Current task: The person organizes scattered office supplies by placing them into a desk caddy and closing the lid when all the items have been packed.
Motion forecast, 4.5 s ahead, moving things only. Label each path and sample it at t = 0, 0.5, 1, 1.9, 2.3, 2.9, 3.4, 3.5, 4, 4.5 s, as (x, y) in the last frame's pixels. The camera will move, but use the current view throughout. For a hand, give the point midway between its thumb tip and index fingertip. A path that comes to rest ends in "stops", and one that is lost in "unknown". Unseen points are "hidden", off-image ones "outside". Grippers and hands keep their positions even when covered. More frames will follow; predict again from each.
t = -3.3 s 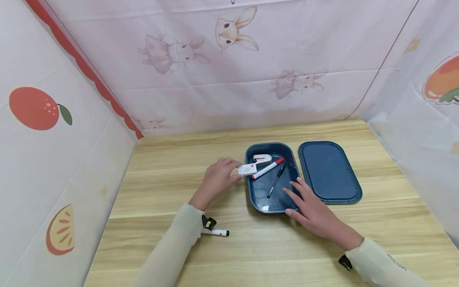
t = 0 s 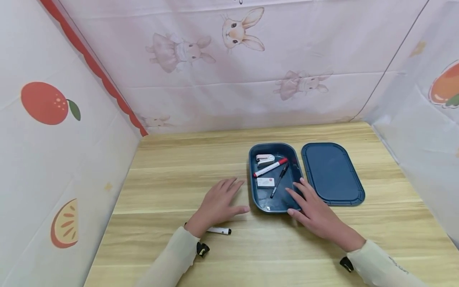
white marker with black cap: (212, 230) (212, 230) (212, 230) (212, 230) (202, 226) (207, 223) (210, 215) (210, 210) (223, 190) (239, 180)
left hand: (243, 194) (230, 198) (212, 205) (180, 225) (185, 228) (185, 229) (186, 221) (186, 217) (199, 197) (216, 187)

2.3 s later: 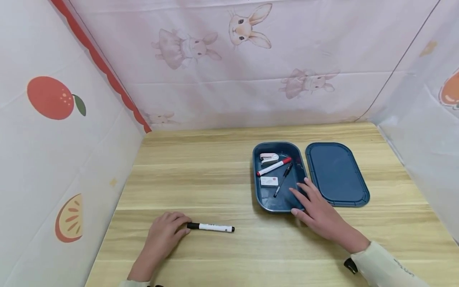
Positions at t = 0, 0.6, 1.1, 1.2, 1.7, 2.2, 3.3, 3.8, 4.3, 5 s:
white marker with black cap: (211, 227) (214, 224) (217, 215) (217, 210) (229, 190) (245, 180) (266, 172) (271, 171) (277, 174) (279, 176)
left hand: (188, 225) (188, 227) (189, 218) (189, 214) (203, 195) (220, 185) (247, 173) (254, 171) (260, 172) (263, 173)

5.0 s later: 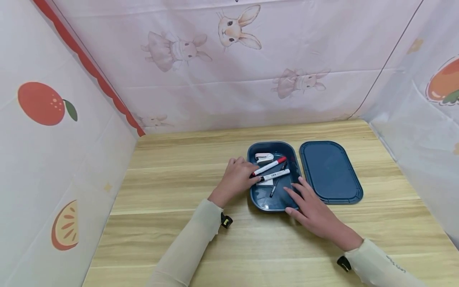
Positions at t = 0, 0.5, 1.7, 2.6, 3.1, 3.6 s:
white marker with black cap: (273, 175) (280, 189) stops
blue plastic lid: (331, 172) (331, 172) (331, 172) (330, 172) (332, 173) (339, 166)
left hand: (257, 173) (260, 178) (333, 188) (322, 188) (322, 182) (329, 178)
right hand: (282, 199) (282, 198) (326, 137) (333, 143) (338, 146) unknown

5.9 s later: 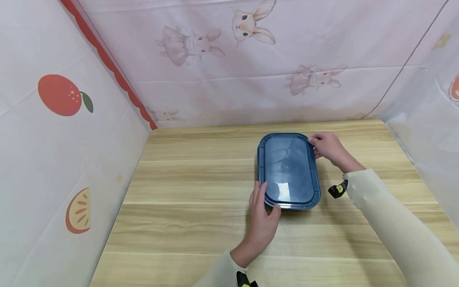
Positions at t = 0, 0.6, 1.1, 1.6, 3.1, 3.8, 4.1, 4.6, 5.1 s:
blue plastic lid: (288, 171) (285, 169) (285, 167) (283, 165) (283, 155) (294, 165) (294, 167) (288, 172) (287, 173)
left hand: (269, 192) (304, 198) (311, 194) (307, 189) (247, 167) (257, 181) (266, 189) (263, 197) (262, 199)
right hand: (304, 140) (305, 140) (306, 140) (306, 136) (317, 134) (317, 130) (305, 129) (293, 138) (292, 140)

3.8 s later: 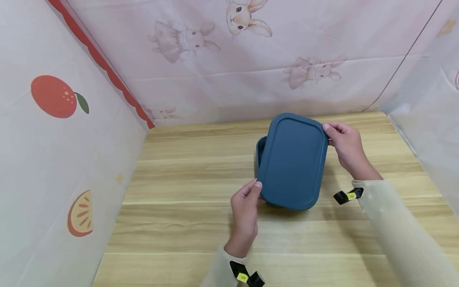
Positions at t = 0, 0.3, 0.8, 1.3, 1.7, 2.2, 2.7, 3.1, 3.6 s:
blue plastic lid: (293, 162) (293, 164) (287, 170) stops
left hand: (256, 180) (265, 187) (262, 195) (261, 197) (261, 195) (260, 194) (259, 194) (255, 184) (265, 141)
right hand: (317, 125) (305, 125) (292, 134) (291, 136) (292, 136) (291, 136) (291, 137) (295, 134) (287, 157)

